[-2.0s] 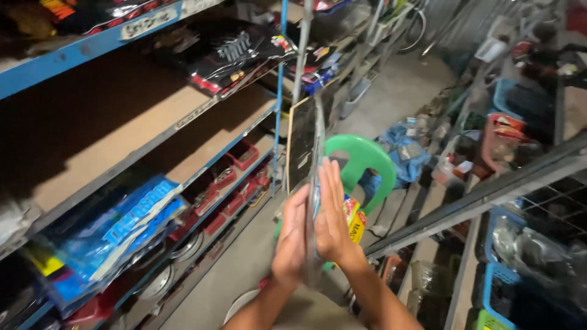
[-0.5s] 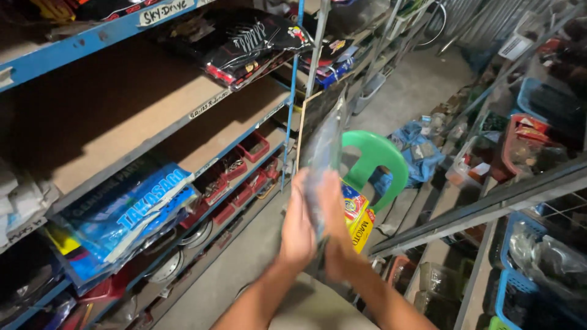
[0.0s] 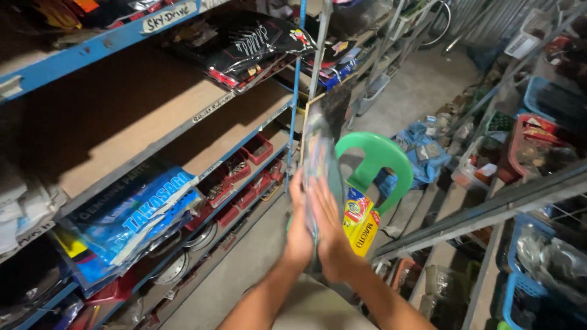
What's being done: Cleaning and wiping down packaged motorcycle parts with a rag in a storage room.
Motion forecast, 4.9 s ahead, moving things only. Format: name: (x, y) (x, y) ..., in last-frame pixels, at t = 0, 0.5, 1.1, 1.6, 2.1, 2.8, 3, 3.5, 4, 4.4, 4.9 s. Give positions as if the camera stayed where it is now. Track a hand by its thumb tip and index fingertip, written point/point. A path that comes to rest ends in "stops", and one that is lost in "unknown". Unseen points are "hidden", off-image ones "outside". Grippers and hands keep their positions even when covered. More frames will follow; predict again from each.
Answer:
black motorcycle cable packet: (317, 183) (313, 193) (323, 208) (315, 223) (328, 192) (334, 182) (338, 197) (325, 194) (331, 191) (332, 216) (322, 201)
light blue rag: (311, 206) (313, 207) (315, 207) (319, 198) (323, 187) (322, 200) (344, 178) (324, 201) (330, 198) (337, 186) (320, 193)
left hand: (305, 200)/(303, 170) (306, 205)/(301, 176) (308, 214)/(317, 192) (300, 210)/(323, 185) (306, 223)/(317, 179) (313, 216)/(322, 183) (327, 235)/(341, 193) (314, 207)/(325, 176) (323, 219)/(325, 177) (323, 212)/(333, 173) (316, 216)/(320, 205)
right hand: (315, 232)/(307, 190) (301, 251)/(304, 198) (312, 218)/(314, 177) (319, 216)/(312, 173) (325, 201)/(321, 161) (328, 223)/(319, 175) (351, 197)/(345, 145) (334, 205)/(332, 169) (342, 232)/(332, 175) (343, 212)/(336, 156) (338, 224)/(328, 170)

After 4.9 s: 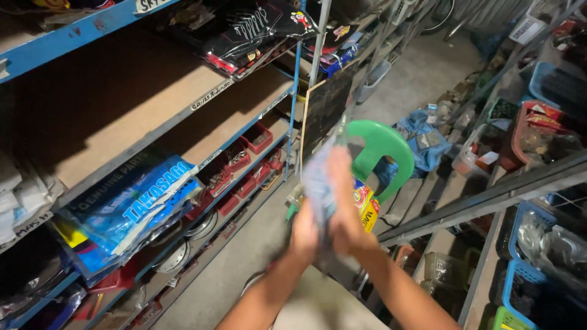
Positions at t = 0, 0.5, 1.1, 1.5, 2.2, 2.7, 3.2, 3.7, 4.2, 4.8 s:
black motorcycle cable packet: (324, 194) (329, 165) (328, 171) (330, 174) (344, 178) (330, 191) (328, 194) (334, 201) (333, 200) (336, 184)
light blue rag: (322, 188) (320, 197) (318, 207) (323, 199) (327, 181) (330, 168) (336, 166) (339, 171) (316, 186) (344, 154)
left hand: (317, 209)/(321, 197) (318, 199)/(321, 170) (297, 199)/(319, 187) (303, 196)/(318, 170) (336, 219)/(350, 187) (328, 207)/(336, 169) (304, 204)/(327, 173) (306, 195)/(319, 174) (303, 196)/(315, 185) (326, 210)/(326, 163)
right hand: (340, 220)/(330, 163) (310, 208)/(311, 175) (318, 219)/(308, 180) (324, 216)/(319, 171) (356, 187)/(351, 137) (330, 193)/(327, 149) (330, 187)/(338, 143) (345, 182)/(339, 143) (325, 217)/(310, 166) (344, 172)/(344, 159)

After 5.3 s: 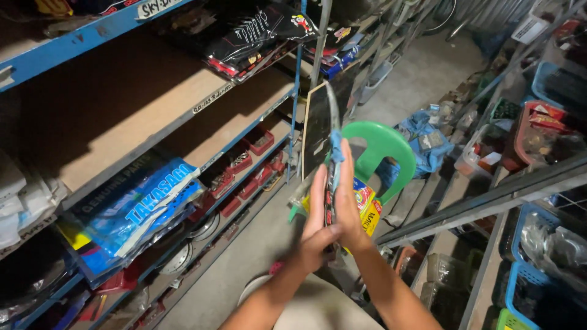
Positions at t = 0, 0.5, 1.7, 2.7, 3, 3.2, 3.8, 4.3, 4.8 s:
black motorcycle cable packet: (331, 183) (338, 182) (325, 163) (245, 82) (250, 63) (252, 57) (242, 48) outside outside
light blue rag: (337, 156) (346, 154) (366, 203) (297, 112) (302, 67) (308, 57) (301, 49) (326, 126) (366, 224)
left hand: (335, 231)/(326, 171) (327, 222)/(336, 178) (244, 231)/(241, 205) (181, 98)/(188, 87) (196, 82)/(201, 77) (218, 78)/(220, 65) (232, 78)/(241, 83) (299, 130)/(300, 126) (348, 227)/(342, 227)
right hand: (349, 172)/(353, 150) (354, 189)/(351, 145) (383, 170)/(365, 162) (303, 97)/(294, 97) (309, 57)/(302, 46) (315, 43)/(315, 27) (296, 32)/(295, 22) (332, 121)/(328, 109) (372, 215)/(370, 217)

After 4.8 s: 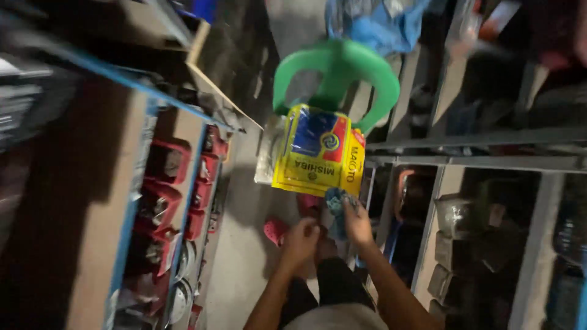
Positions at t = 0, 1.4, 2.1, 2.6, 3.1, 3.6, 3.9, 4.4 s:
light blue rag: (338, 209) (354, 180) (328, 224) (283, 302) hidden hidden outside outside
yellow and blue Mishiba packet: (312, 149) (312, 151) (310, 178) (318, 250) outside outside outside outside
left hand: (318, 227)/(313, 221) (302, 171)/(305, 174) (324, 297)/(319, 254) unknown
right hand: (342, 197)/(340, 193) (354, 178)/(353, 171) (318, 251)/(329, 230) (282, 325)/(285, 298) outside unknown

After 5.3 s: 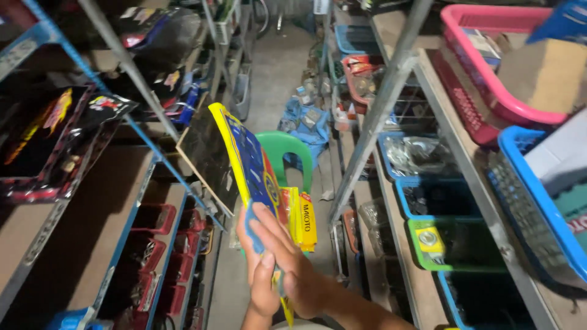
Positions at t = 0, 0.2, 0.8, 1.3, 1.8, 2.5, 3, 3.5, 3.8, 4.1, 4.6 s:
light blue rag: (254, 229) (276, 212) (272, 244) (267, 246) (271, 231) (262, 262) (260, 260) (257, 270) (261, 230) (255, 229) (260, 235)
yellow and blue Mishiba packet: (257, 197) (273, 203) (260, 217) (255, 212) (256, 214) (254, 196) (259, 205) (269, 212) (267, 212) (265, 204) (256, 207)
left hand: (274, 259)/(252, 206) (285, 269)/(268, 211) (261, 284)/(256, 221) (257, 276)/(249, 221) (259, 290)/(257, 216) (256, 256)/(254, 216) (252, 249)/(249, 218) (243, 249)/(259, 225) (259, 261)/(254, 213) (272, 257)/(258, 213) (256, 251)/(259, 225)
right hand: (278, 264)/(254, 223) (270, 258)/(252, 223) (282, 260)/(272, 216) (276, 268)/(263, 223) (279, 245)/(269, 204) (276, 282)/(255, 230) (265, 273)/(246, 226) (271, 297)/(244, 232) (274, 252)/(255, 207) (271, 257)/(248, 216) (278, 286)/(244, 238)

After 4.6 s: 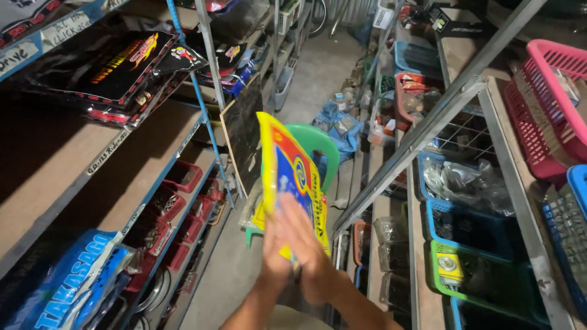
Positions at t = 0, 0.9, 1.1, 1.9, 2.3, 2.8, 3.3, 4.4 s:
light blue rag: (296, 212) (305, 225) (290, 213) hidden hidden (298, 227) (281, 215) (313, 190)
yellow and blue Mishiba packet: (292, 188) (309, 224) (298, 221) (299, 205) (323, 198) (303, 191) (298, 202) (310, 208)
left hand: (277, 231)/(284, 208) (281, 229)/(298, 198) (274, 222)/(298, 200) (287, 229)/(282, 192) (294, 248)/(307, 194) (290, 240)/(288, 201) (269, 218)/(277, 181) (301, 231)/(300, 182)
right hand: (308, 261)/(278, 212) (312, 226)/(301, 181) (298, 245)/(276, 202) (328, 240)/(300, 180) (336, 240)/(326, 167) (317, 251)/(299, 191) (297, 244)/(271, 210) (314, 205)/(315, 161)

